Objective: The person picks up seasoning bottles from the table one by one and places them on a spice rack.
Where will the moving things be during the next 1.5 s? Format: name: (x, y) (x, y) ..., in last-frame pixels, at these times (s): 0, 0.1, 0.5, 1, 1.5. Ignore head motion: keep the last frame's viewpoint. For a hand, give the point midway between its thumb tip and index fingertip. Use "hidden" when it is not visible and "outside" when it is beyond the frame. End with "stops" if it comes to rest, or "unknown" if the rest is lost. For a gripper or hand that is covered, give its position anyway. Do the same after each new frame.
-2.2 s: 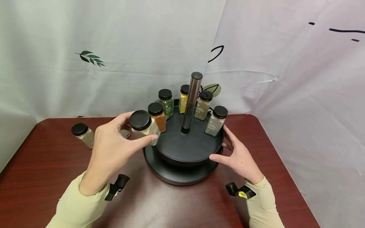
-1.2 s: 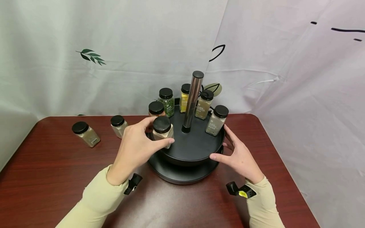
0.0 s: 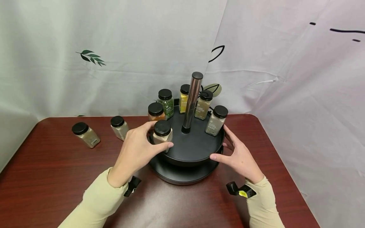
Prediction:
left hand: (164, 136) (164, 136) (159, 135) (146, 135) (127, 136)

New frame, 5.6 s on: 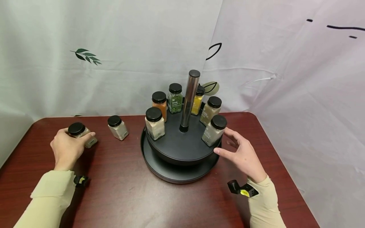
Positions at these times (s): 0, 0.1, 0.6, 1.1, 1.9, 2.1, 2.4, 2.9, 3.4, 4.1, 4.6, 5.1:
olive-brown powder seasoning bottle: (82, 134) (82, 135) (82, 135) (82, 134) (87, 130) (89, 129) (95, 130) (106, 131) (119, 133) (144, 134) (158, 133) (166, 135)
left hand: (76, 132) (76, 133) (76, 133) (75, 131) (84, 128) (89, 129) (95, 130) (107, 131) (121, 133) (146, 134) (160, 133) (168, 135)

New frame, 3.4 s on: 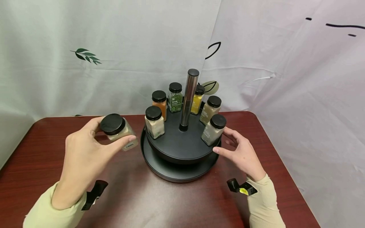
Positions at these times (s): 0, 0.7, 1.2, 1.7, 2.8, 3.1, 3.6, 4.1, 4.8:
olive-brown powder seasoning bottle: (119, 132) (143, 133) (157, 131) (165, 133) (168, 138) stops
left hand: (121, 132) (145, 133) (159, 132) (167, 134) (171, 137) (170, 137) (157, 137) (131, 129) (110, 127)

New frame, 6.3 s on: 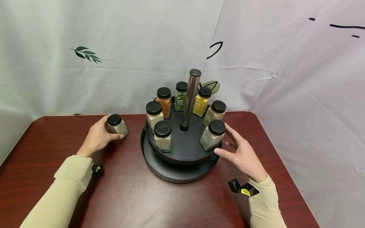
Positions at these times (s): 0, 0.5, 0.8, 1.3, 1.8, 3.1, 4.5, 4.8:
pale beige powder seasoning bottle: (117, 126) (117, 128) (116, 130) (116, 130) (115, 131) (117, 130) (147, 149) (159, 152)
left hand: (113, 126) (114, 130) (114, 130) (113, 130) (112, 131) (113, 129) (146, 150) (157, 152)

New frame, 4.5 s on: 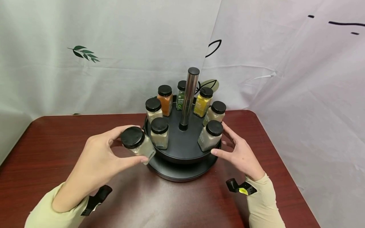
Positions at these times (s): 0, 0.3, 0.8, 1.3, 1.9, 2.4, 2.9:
pale beige powder seasoning bottle: (138, 143) (150, 147) (165, 146) (175, 141) (183, 139) (185, 140) (186, 140)
left hand: (140, 146) (151, 148) (167, 147) (177, 141) (184, 140) stops

